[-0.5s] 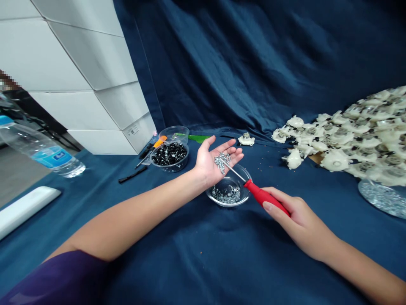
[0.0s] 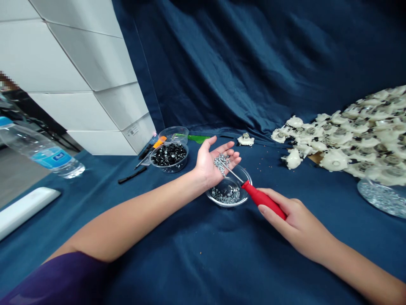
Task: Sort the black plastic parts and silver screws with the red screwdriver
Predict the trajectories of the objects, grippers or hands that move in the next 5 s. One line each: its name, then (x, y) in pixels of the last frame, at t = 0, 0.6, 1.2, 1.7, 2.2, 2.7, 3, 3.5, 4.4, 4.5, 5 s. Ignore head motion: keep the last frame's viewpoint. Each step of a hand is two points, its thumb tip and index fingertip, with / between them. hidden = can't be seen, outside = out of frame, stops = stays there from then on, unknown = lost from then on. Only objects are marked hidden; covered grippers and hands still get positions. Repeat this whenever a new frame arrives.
red-handled screwdriver: (258, 197) (257, 198) (261, 194) (266, 189) (263, 196) (265, 192) (268, 187) (267, 186) (265, 190) stops
left hand: (218, 139)/(232, 142) (225, 144)/(217, 154) (215, 137)/(232, 141) (213, 136)/(235, 138) (214, 134)/(236, 136) (213, 133)/(234, 134) (215, 133)/(236, 135) (214, 131)/(233, 134) (216, 133)/(236, 135) stops
right hand: (259, 206)/(251, 194) (258, 207)/(250, 198) (262, 202)/(257, 195) (268, 201)/(262, 191) (265, 207)/(258, 195) (267, 203)/(261, 191) (270, 197)/(265, 185) (268, 197)/(263, 182) (267, 200)/(260, 187) (267, 201)/(260, 187) (266, 204)/(259, 189)

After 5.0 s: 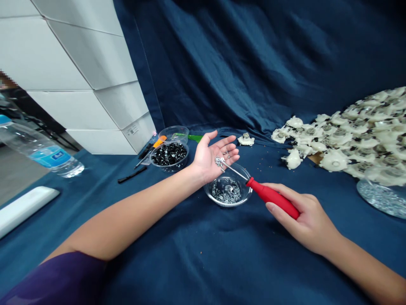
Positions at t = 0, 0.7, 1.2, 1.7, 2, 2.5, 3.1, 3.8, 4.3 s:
red-handled screwdriver: (265, 193) (273, 191) (284, 187) (284, 186) (281, 187) (286, 194) (289, 192) (292, 185) (296, 182)
handful of silver screws: (221, 162) (223, 172) (228, 176) hidden hidden hidden hidden hidden hidden
left hand: (218, 134)/(235, 136) (232, 145)/(242, 151) (247, 154)/(253, 174) (236, 174)/(235, 175) (220, 161)/(214, 161) (239, 221)/(242, 181) (243, 218)/(239, 201) (248, 216)/(228, 207) (253, 211)/(231, 209)
right hand: (267, 204)/(260, 189) (276, 202)/(268, 188) (284, 199)/(280, 182) (283, 199)/(279, 182) (283, 196)/(282, 182) (291, 192)/(285, 185) (289, 192)/(286, 186) (300, 179)/(291, 178) (305, 175)/(296, 177)

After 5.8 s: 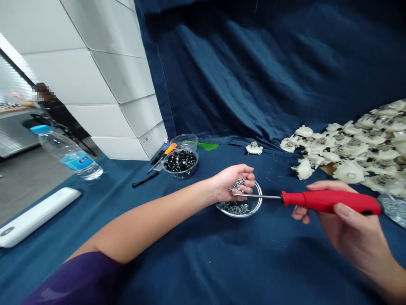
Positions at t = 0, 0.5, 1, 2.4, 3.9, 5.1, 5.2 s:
red-handled screwdriver: (311, 200) (309, 207) (306, 204) (312, 195) (303, 204) (305, 236) (302, 231)
left hand: (255, 171)/(246, 177) (255, 175)/(246, 180) (254, 173)/(252, 181) (250, 169)/(263, 181) (253, 170)/(264, 183) (227, 147)/(258, 152) (227, 147)/(258, 152)
right hand: (330, 201)/(311, 188) (317, 210)/(306, 194) (309, 208)/(302, 192) (321, 200)/(313, 184) (313, 209)/(301, 192) (300, 250)/(289, 222) (296, 247)/(286, 219)

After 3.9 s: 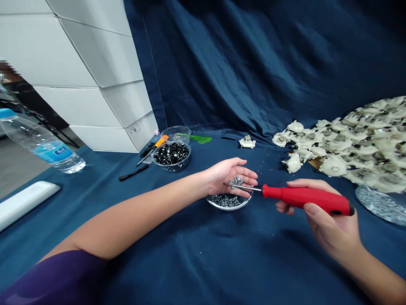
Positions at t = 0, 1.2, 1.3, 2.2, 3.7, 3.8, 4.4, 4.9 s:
red-handled screwdriver: (292, 196) (293, 227) (290, 221) (288, 227) (295, 222) (291, 220) (291, 217) (296, 216)
left hand: (245, 163)/(255, 176) (219, 138)/(251, 144) (219, 139)/(250, 145) (223, 141)/(255, 151) (221, 142)/(256, 152) (221, 142)/(256, 152) (223, 143)/(258, 155) (223, 143)/(257, 156)
right hand: (301, 200)/(291, 184) (287, 240)/(278, 213) (284, 237)/(275, 210) (281, 234)/(273, 217) (288, 230)/(279, 213) (287, 230)/(278, 211) (285, 226)/(276, 207) (290, 226)/(282, 207)

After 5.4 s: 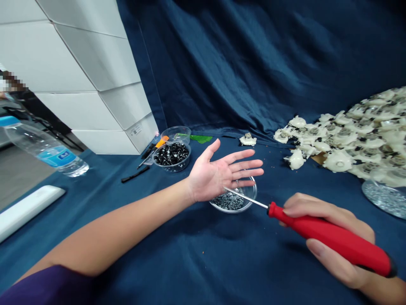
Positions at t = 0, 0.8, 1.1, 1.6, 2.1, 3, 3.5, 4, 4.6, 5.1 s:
red-handled screwdriver: (304, 226) (289, 220) (287, 227) (282, 237) (281, 234) (287, 221) (291, 215) (290, 215) (290, 223) (295, 221)
left hand: (221, 143)/(255, 153) (225, 145)/(259, 158) (225, 145)/(258, 158) (225, 146)/(259, 159) (226, 146)/(258, 161) (227, 148)/(259, 163) (226, 148)/(259, 162) (224, 146)/(257, 157) stops
right hand: (300, 235)/(287, 216) (284, 231)/(274, 210) (282, 242)/(270, 216) (280, 264)/(266, 229) (279, 257)/(264, 224) (281, 231)/(270, 209) (284, 223)/(275, 204) (284, 224)/(274, 205) (285, 234)/(271, 212) (289, 232)/(276, 210)

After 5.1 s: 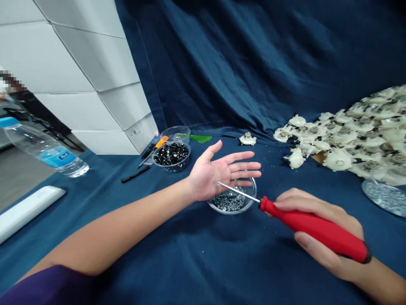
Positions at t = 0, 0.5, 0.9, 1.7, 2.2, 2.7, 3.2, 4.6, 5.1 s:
red-handled screwdriver: (294, 219) (293, 224) (289, 220) (278, 230) (284, 224) (288, 216) (301, 211) (299, 216) hidden
left hand: (222, 144)/(255, 155) (222, 144)/(254, 156) (222, 144)/(255, 156) (221, 144)/(256, 157) (221, 144)/(256, 156) (222, 144)/(257, 155) (218, 140)/(251, 145) (215, 137)/(250, 142) (214, 136)/(251, 143)
right hand: (288, 231)/(275, 209) (288, 234)/(275, 214) (284, 230)/(272, 210) (278, 252)/(263, 221) (284, 240)/(269, 216) (284, 226)/(274, 208) (294, 219)/(286, 197) (293, 221)/(281, 209) unknown

